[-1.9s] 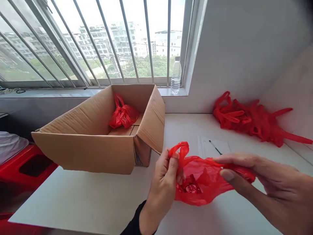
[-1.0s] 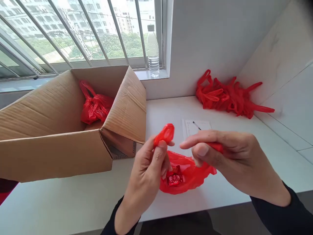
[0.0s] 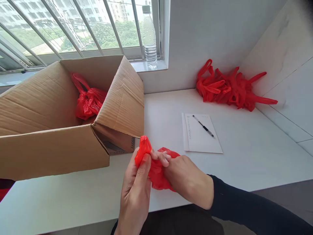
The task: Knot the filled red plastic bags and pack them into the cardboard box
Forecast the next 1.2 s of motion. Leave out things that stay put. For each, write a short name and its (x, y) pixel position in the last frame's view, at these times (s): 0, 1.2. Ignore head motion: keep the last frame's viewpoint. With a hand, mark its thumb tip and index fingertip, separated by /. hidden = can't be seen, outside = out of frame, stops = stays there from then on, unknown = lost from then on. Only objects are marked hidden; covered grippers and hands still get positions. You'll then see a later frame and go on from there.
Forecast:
filled red plastic bag: (159, 170) (169, 166)
left hand: (147, 157)/(157, 156) (175, 144)/(175, 152)
right hand: (173, 171)/(164, 174) (183, 151)/(183, 156)

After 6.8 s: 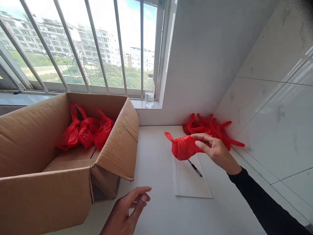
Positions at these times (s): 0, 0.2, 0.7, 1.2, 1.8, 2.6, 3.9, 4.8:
filled red plastic bag: (185, 148) (172, 176) (168, 209) (168, 210) (173, 210) (173, 210) (172, 225) (163, 234)
left hand: (145, 195)/(151, 191) (146, 186)/(145, 171) (154, 201)/(148, 179) (160, 208)/(155, 188) (165, 206)/(169, 197) (153, 193)/(153, 195) (168, 224)/(161, 222) (152, 232)/(144, 204)
right hand: (196, 142)/(191, 136) (196, 174)/(189, 168) (183, 195)/(184, 200) (180, 202)/(181, 206) (183, 204)/(179, 198) (210, 188)/(210, 182) (183, 215)/(175, 208) (183, 203)/(180, 204)

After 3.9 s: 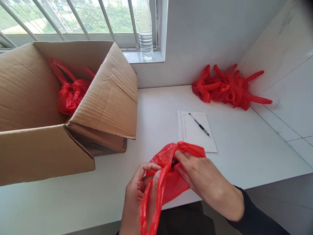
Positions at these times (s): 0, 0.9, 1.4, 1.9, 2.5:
filled red plastic bag: (170, 173) (159, 183) (163, 177) stops
left hand: (164, 175)/(159, 171) (144, 185)/(137, 160) (154, 179)/(142, 154) (156, 180)/(141, 156) (155, 178)/(137, 158)
right hand: (181, 165)/(174, 160) (182, 158)/(178, 158) (180, 150)/(177, 148) (171, 173)/(167, 150) (174, 177)/(164, 158)

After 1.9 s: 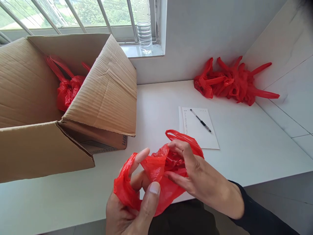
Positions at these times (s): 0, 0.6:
right hand: (171, 170)/(167, 147) (175, 174)/(164, 155)

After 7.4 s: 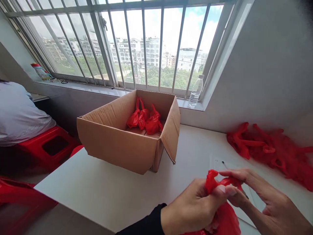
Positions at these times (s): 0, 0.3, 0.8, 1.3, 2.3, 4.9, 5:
filled red plastic bag: (223, 219) (199, 218) (207, 215) (200, 217) (197, 214) (164, 105) (164, 105)
left hand: (230, 184)/(227, 216) (228, 186)/(221, 193) (200, 182)/(220, 181) (171, 202)/(183, 187) (189, 218)/(204, 196) (179, 110)/(176, 112) unknown
right hand: (229, 188)/(222, 170) (227, 191)/(221, 194) (213, 179)/(204, 185) (239, 199)/(232, 198) (207, 209)/(202, 188) unknown

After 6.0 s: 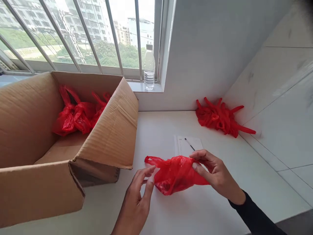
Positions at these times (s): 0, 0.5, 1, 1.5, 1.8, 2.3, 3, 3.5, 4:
filled red plastic bag: (175, 174) (174, 212) (168, 209) (165, 212) (165, 210) (166, 209) (169, 206) (169, 207) (164, 215)
left hand: (155, 178)/(157, 171) (160, 199)/(161, 203) (152, 205)/(153, 207) (145, 205)/(145, 187) (151, 207)/(156, 206) (151, 205)/(156, 203) (144, 200)/(146, 197) (142, 220)/(148, 207) (145, 218)/(134, 228)
right hand: (194, 165)/(191, 161) (194, 191)/(189, 185) (191, 197)/(190, 198) (185, 202)/(184, 188) (185, 206)/(184, 210) (183, 206)/(182, 207) (204, 181)/(203, 185) (227, 206)/(233, 198) (195, 232)/(183, 231)

